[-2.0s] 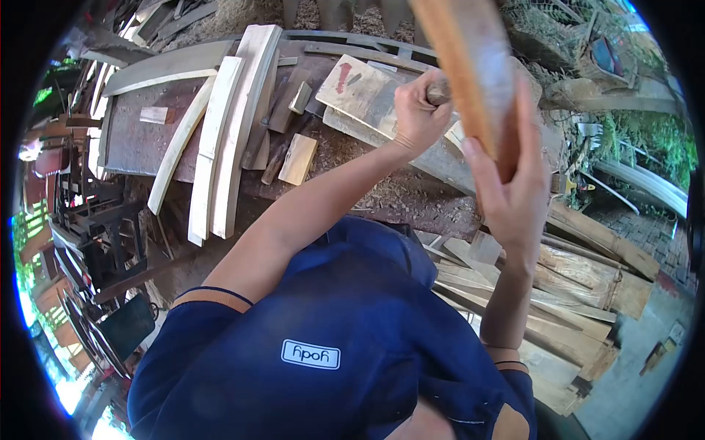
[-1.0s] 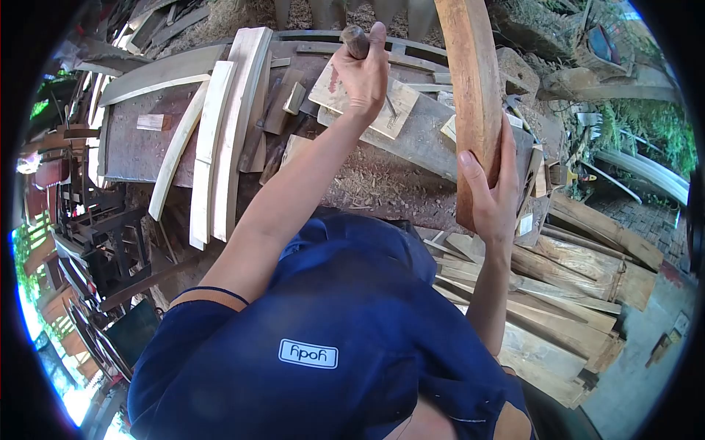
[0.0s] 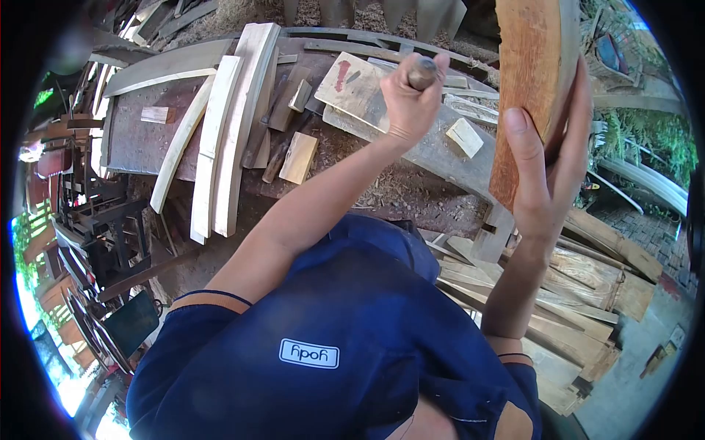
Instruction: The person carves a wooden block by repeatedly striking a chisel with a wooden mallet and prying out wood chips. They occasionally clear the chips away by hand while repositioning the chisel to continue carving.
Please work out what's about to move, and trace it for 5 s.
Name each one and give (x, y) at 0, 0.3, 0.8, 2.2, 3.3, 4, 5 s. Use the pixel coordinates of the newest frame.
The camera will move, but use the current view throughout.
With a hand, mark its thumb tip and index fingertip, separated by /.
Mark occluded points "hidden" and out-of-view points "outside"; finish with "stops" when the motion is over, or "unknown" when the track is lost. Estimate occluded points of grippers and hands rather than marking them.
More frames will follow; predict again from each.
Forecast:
long brown wooden mallet: (535, 71) (490, 54) (485, 84) (451, 55) (489, 95) (454, 41) (488, 103)
dark-handled chisel: (419, 79) (435, 92) (363, 58) (424, 81) (385, 53) (410, 62) (409, 46)
left hand: (444, 58)/(432, 84) (457, 84)/(449, 82) (374, 23)/(370, 46) (456, 71)/(449, 76) (411, 27)/(399, 55) (437, 46)/(428, 57) (439, 23)/(421, 44)
right hand: (513, 109)/(563, 53) (491, 122)/(529, 51) (477, 135)/(514, 94) (458, 123)/(495, 61) (481, 150)/(517, 109) (461, 103)/(489, 38) (481, 157)/(516, 119)

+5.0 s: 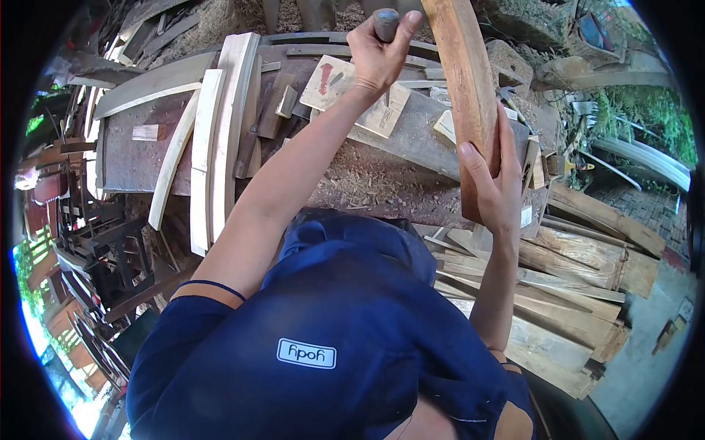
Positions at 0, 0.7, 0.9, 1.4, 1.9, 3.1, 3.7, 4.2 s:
long brown wooden mallet: (469, 90) (566, 75) (458, 44) (478, 71) (489, 92) (494, 99) (516, 100) (513, 101)
dark-handled chisel: (386, 42) (418, 53) (428, 68) (419, 61) (394, 45) (411, 60) (456, 122) (411, 76)
left hand: (413, 16)/(398, 39) (443, 40)/(427, 55) (458, 68)/(449, 64) (443, 57)/(435, 59) (428, 27)/(408, 48) (452, 53)/(431, 75) (466, 129)/(466, 115) (443, 75)/(426, 85)
right hand: (466, 146)/(500, 104) (556, 87)/(579, 54) (464, 105)/(492, 51) (468, 118)/(505, 66) (481, 150)/(514, 112) (483, 157)/(518, 123) (495, 180)/(541, 135) (490, 169)/(531, 130)

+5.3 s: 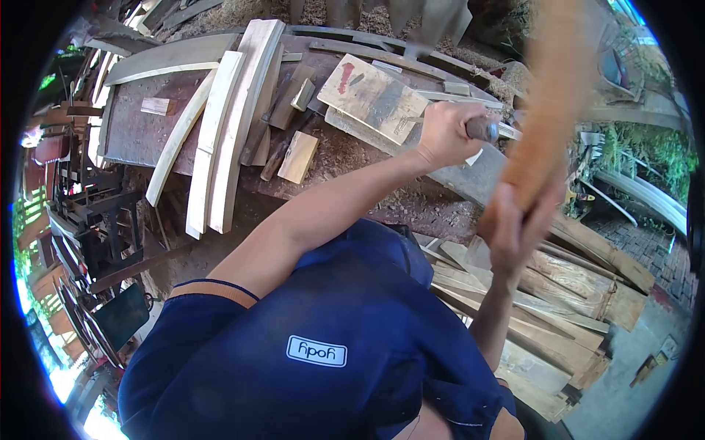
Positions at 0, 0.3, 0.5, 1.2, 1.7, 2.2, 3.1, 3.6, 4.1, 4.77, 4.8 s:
long brown wooden mallet: (548, 115) (584, 148) (507, 117) (530, 124) (602, 189) (496, 118) (520, 133) (513, 115) (519, 126) (525, 132) (525, 132)
dark-handled chisel: (468, 128) (471, 134) (459, 117) (438, 78) (470, 134) (452, 116) (428, 70) (469, 127) (439, 80) (423, 71) (423, 71)
left hand: (482, 128)/(479, 125) (493, 131)/(478, 131) (480, 123)/(477, 116) (468, 69)/(449, 90) (478, 145)/(477, 129) (472, 128)/(477, 116) (463, 65)/(442, 85) (482, 136)/(481, 123) (470, 82)/(456, 92) (458, 63)/(439, 86) (458, 63)/(440, 86)
right hand: (515, 188)/(558, 150) (533, 208)/(575, 180) (480, 188)/(532, 148) (494, 187)/(545, 153) (547, 210)/(583, 173) (476, 191)/(518, 150) (493, 189)/(530, 156) (489, 187)/(534, 149) (486, 187)/(534, 153) (489, 193)/(534, 161) (490, 192)/(534, 161)

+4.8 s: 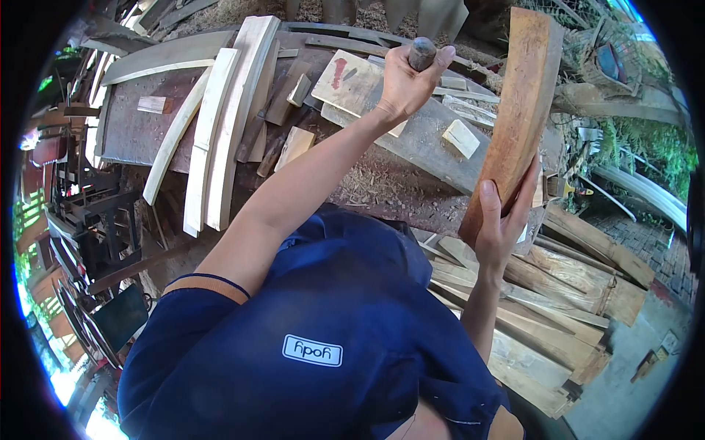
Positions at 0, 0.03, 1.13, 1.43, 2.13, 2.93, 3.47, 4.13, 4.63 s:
long brown wooden mallet: (522, 121) (522, 121) (503, 114) (498, 126) (493, 125) (510, 140) (509, 132) (549, 124) (547, 132)
dark-handled chisel: (419, 62) (419, 62) (444, 89) (339, 25) (357, 92) (415, 51) (425, 62) (464, 140) (464, 143)
flat wooden block with red mark: (357, 88) (357, 88) (357, 88) (357, 88) (376, 91) (361, 85) stops
left hand: (453, 53)/(434, 76) (453, 54)/(435, 77) (469, 89)/(461, 93) (368, 6)/(362, 22) (352, 114)/(400, 79) (449, 46)/(427, 71) (458, 60)/(444, 78) (474, 147)/(472, 136) (478, 150)/(474, 142)
right hand: (487, 182)/(532, 151) (488, 182)/(533, 151) (476, 178)/(526, 141) (471, 187)/(522, 151) (465, 180)/(513, 147) (477, 191)/(525, 165) (475, 186)/(523, 158) (512, 183)/(559, 157) (510, 186)/(553, 161)

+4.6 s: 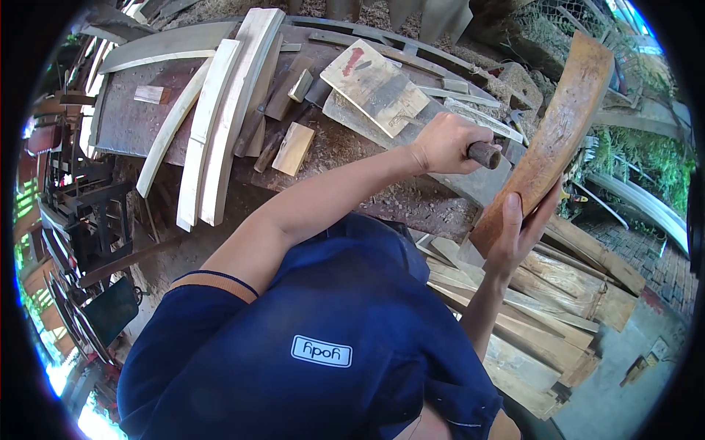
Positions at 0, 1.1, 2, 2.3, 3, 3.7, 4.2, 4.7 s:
long brown wooden mallet: (553, 143) (522, 129) (501, 108) (497, 102) (519, 139) (550, 123) (548, 141) (584, 160)
dark-handled chisel: (469, 148) (413, 46) (456, 116) (459, 133) (433, 70) (468, 133) stops
left hand: (483, 156)/(479, 148) (446, 35)/(430, 55) (471, 126)/(474, 113) (474, 139)/(488, 121) (467, 69)/(445, 84) (486, 135)/(477, 131) (476, 145)/(478, 132) (473, 144)/(477, 129)
right hand: (516, 195)/(556, 172) (489, 183)/(530, 154) (480, 187)/(529, 147) (475, 183)/(530, 140) (488, 195)/(530, 168) (500, 201)/(561, 170) (504, 199)/(548, 174) (530, 211)/(578, 183)

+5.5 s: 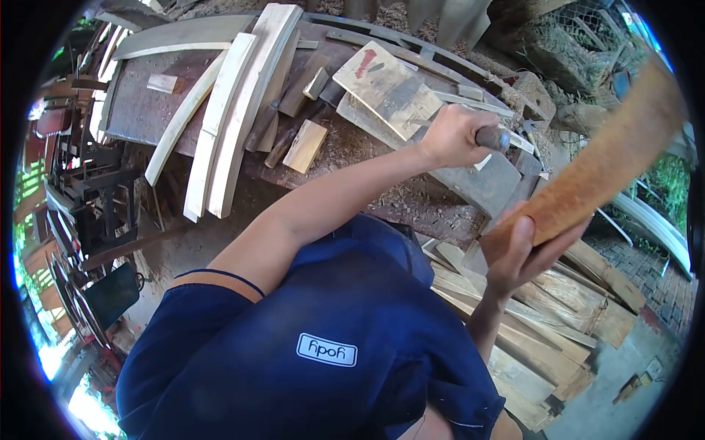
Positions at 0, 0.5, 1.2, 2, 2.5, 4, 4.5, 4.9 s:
long brown wooden mallet: (595, 170) (539, 148) (606, 202) (542, 151) (533, 148) (510, 152) (521, 152) (523, 158)
dark-handled chisel: (479, 135) (471, 97) (469, 132) (419, 61) (431, 77) (333, 64) (351, 61) (338, 48)
flat wooden block with red mark: (387, 90) (387, 90) (387, 90) (387, 90) (387, 90) (386, 91) (421, 112) (394, 85)
left hand: (487, 144)/(487, 131) (501, 110)/(479, 115) (487, 138)/(483, 133) (456, 48)/(440, 72) (463, 75)/(447, 91) (355, 78)/(338, 63) (380, 87)/(389, 71) (365, 57)/(360, 51)
right hand: (534, 220)/(577, 198) (502, 204)/(545, 179) (529, 230)/(577, 202) (502, 206)/(543, 180) (497, 208)/(537, 177) (479, 211)/(529, 180) (487, 209)/(534, 183) (484, 213)/(532, 187)

